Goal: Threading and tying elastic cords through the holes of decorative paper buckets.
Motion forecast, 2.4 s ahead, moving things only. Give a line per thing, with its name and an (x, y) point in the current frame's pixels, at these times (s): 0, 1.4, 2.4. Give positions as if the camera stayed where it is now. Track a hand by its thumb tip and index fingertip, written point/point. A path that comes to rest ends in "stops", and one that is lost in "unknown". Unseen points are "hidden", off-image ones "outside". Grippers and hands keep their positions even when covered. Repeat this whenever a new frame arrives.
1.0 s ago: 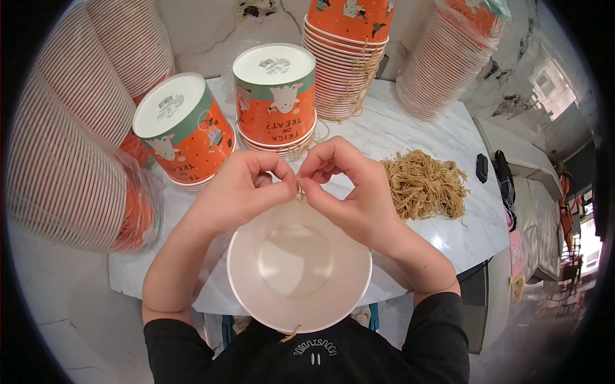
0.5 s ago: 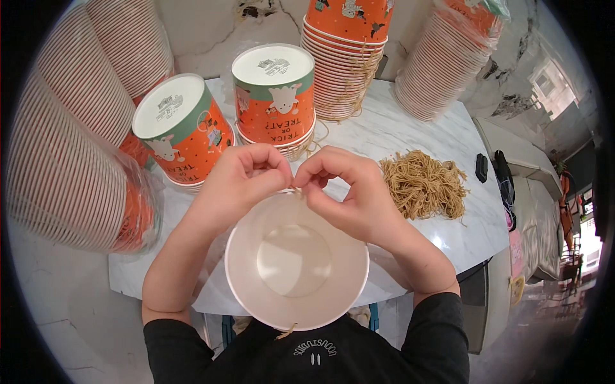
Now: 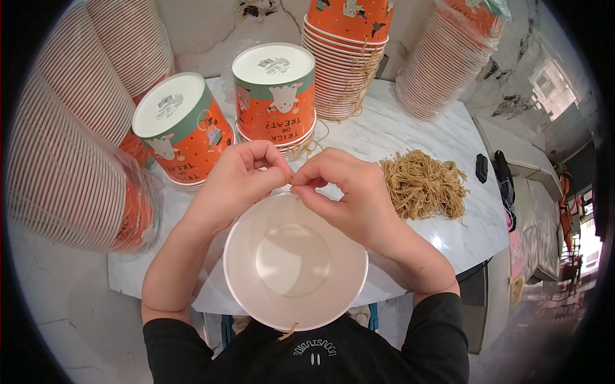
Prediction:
tan elastic cord: (293, 187) (298, 189) (305, 174)
left hand: (284, 176)/(284, 176) (292, 186)/(296, 184) (300, 172)/(297, 162)
right hand: (301, 192)/(301, 181) (312, 193)/(312, 184) (314, 169)/(318, 160)

